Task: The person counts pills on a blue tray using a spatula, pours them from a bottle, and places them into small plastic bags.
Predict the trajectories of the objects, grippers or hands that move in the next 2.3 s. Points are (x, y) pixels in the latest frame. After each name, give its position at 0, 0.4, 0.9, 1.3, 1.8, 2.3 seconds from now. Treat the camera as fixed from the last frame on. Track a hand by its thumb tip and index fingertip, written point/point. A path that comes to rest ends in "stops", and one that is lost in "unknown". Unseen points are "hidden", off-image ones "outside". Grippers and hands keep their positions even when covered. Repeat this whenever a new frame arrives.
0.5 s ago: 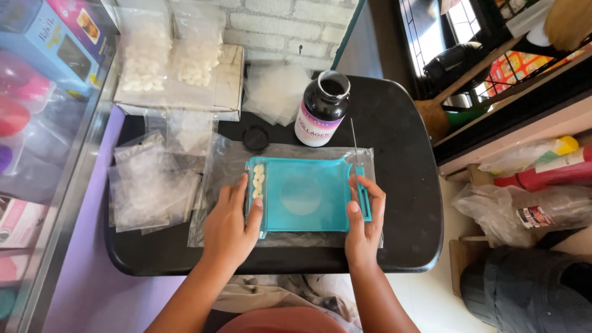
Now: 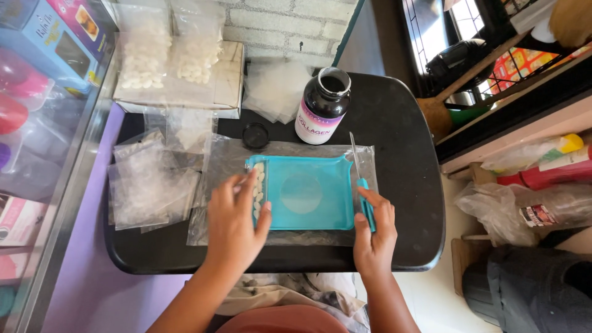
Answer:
left hand: (266, 203)/(252, 171) (326, 232)/(338, 204) (327, 235)/(338, 205) (265, 213)/(266, 181) (154, 213)/(139, 188) (136, 220)/(114, 185)
right hand: (361, 213)/(362, 193) (361, 219)/(364, 194) (364, 220)/(365, 194) (312, 204)/(311, 179) (181, 219)/(160, 197) (173, 205)/(165, 200)

